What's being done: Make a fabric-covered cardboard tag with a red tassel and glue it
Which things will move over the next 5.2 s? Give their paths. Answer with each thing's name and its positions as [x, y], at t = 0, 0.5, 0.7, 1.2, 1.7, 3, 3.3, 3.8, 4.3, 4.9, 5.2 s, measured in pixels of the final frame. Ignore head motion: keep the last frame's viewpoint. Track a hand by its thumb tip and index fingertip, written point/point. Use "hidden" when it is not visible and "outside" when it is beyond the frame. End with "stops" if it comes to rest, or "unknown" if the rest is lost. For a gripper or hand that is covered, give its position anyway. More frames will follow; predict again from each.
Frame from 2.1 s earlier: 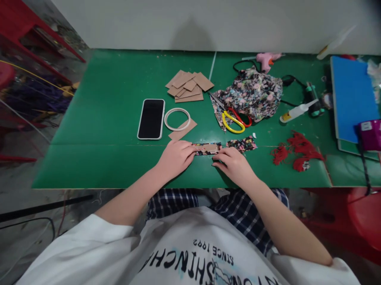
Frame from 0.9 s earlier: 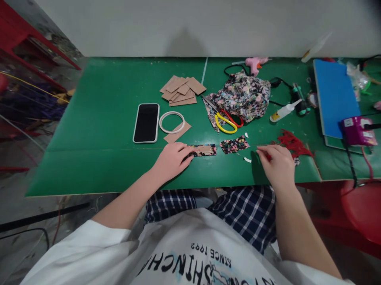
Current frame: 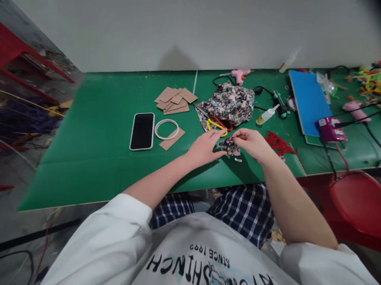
small floral fabric strip: [230, 146] [225, 140] [221, 138] [208, 149] [204, 155] [206, 154] [206, 154] [201, 155] stops
left hand: [224, 152]/[227, 131] [221, 131]/[225, 132] [218, 130]/[224, 132] [197, 141]/[210, 138] [193, 155]/[194, 153] [211, 175]/[205, 154] [212, 175]/[206, 153] [186, 150]/[186, 145] [192, 149]/[188, 150] [185, 146]/[185, 145] [186, 154]/[184, 152]
right hand: [233, 140]/[232, 141] [243, 145]/[238, 145] [251, 140]/[246, 136] [217, 151]/[214, 151] [212, 151]/[212, 154] [214, 152]/[218, 158] [214, 152]/[218, 158] [215, 152]/[218, 158] [214, 152]/[218, 158] [214, 153]/[219, 158] [209, 150]/[207, 148]

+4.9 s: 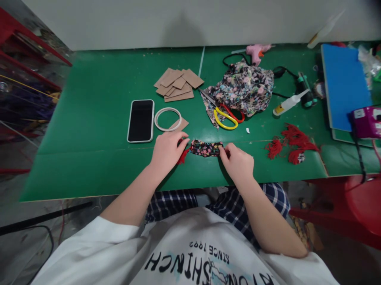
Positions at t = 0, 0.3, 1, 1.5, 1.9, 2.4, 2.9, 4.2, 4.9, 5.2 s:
small floral fabric strip: [207, 149] [204, 148] [193, 145] [196, 147] [196, 148] [199, 149] [200, 149] [243, 135] [253, 138] [253, 138]
fabric-edged cardboard tag with red tassel: hidden hidden hidden hidden [192, 152] [197, 151] [200, 153] [214, 154] stops
left hand: [189, 140]/[189, 138] [189, 149]/[188, 146] [185, 149]/[185, 149] [185, 152]/[188, 148] [192, 160]/[194, 155] [193, 162]/[196, 160] [195, 165]/[199, 161] [170, 131]/[171, 130] [178, 120]/[180, 118] [180, 121]/[184, 118]
right hand: [222, 148]/[226, 154] [217, 146]/[214, 143] [193, 148]/[193, 145] [197, 140]/[194, 136] [195, 143]/[194, 146] [203, 150]/[201, 152] [205, 155]/[204, 157] [243, 127]/[241, 125] [308, 106]/[321, 100] [279, 105]/[287, 105]

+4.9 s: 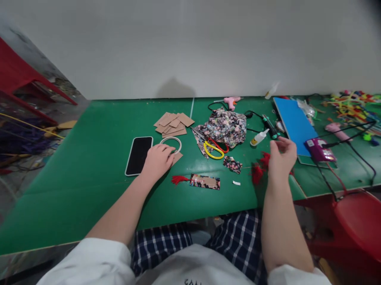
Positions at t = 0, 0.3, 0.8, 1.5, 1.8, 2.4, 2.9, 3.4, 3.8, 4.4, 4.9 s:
white glue bottle with yellow label: [259, 138] [261, 137] [221, 147] [206, 162] [187, 149] [205, 158] [220, 156] [209, 162] [210, 165] [218, 160] [213, 164]
left hand: [174, 154]/[176, 151] [176, 155]/[180, 152] [187, 158]/[194, 150] [208, 168]/[210, 162] [198, 149]/[200, 141] [211, 165]/[211, 157] [205, 184]/[216, 177] outside/[226, 280] [194, 182]/[187, 171] [218, 229]/[220, 237] [203, 177]/[205, 177]
right hand: [270, 141]/[278, 136] [253, 138]/[259, 138] [217, 152]/[217, 148] [196, 170]/[206, 161] [207, 160]/[207, 153] [195, 163]/[193, 152] [211, 149]/[213, 158] [198, 161]/[205, 163] [206, 155]/[206, 160] [220, 148]/[216, 154] [213, 153]/[210, 159]

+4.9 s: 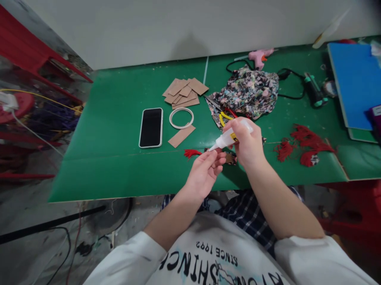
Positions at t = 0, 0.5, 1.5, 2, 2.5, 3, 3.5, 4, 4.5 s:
white glue bottle with yellow label: [232, 135] [237, 129] [221, 139] [222, 137] [222, 136] [226, 133] stops
left hand: [218, 151]/[220, 151] [160, 147]/[160, 140] [207, 154]/[205, 155] [204, 153]/[202, 153] [201, 154]/[201, 153] [200, 153]/[200, 149] [195, 157]/[190, 149] [191, 159]/[186, 149] [187, 156]/[187, 153]
right hand: [233, 120]/[227, 129] [237, 117]/[233, 125] [224, 125]/[217, 137] [238, 120]/[218, 134] [237, 116]/[218, 133] [245, 112]/[221, 131] [242, 111]/[225, 129] [240, 112]/[224, 129] [239, 113]/[224, 129]

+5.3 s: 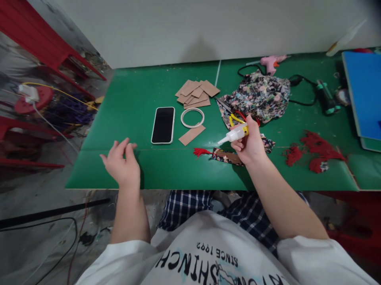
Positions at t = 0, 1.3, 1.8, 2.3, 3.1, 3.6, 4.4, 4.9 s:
white glue bottle with yellow label: [237, 133] [232, 143] [228, 154] [220, 151] [212, 148] [207, 158] [219, 143] [224, 149]
left hand: [132, 145]/[130, 138] [227, 156]/[224, 145] [231, 167]/[235, 167] [235, 169]/[229, 170] unknown
right hand: [250, 115]/[235, 129] [223, 136]/[230, 145] [223, 158]/[217, 154] [214, 154]/[219, 155] [207, 154]/[211, 144] [206, 169]/[203, 150] [215, 148]/[218, 137] [222, 143]/[211, 142]

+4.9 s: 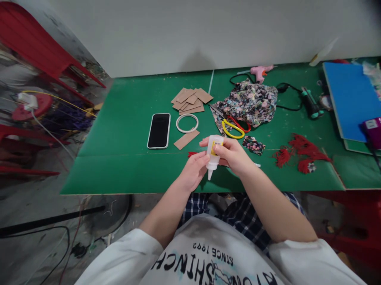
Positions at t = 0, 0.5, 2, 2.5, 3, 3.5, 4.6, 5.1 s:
white glue bottle with yellow label: [214, 152] [207, 150] [238, 134] [230, 141] [222, 141] stops
left hand: [211, 153]/[219, 154] [216, 159]/[212, 148] [219, 179]/[223, 173] [223, 181]/[227, 173] stops
right hand: [210, 146]/[202, 145] [199, 159]/[201, 147] [223, 136]/[224, 135] [221, 141]/[223, 140] [215, 137]/[219, 143] [213, 139]/[218, 145] stops

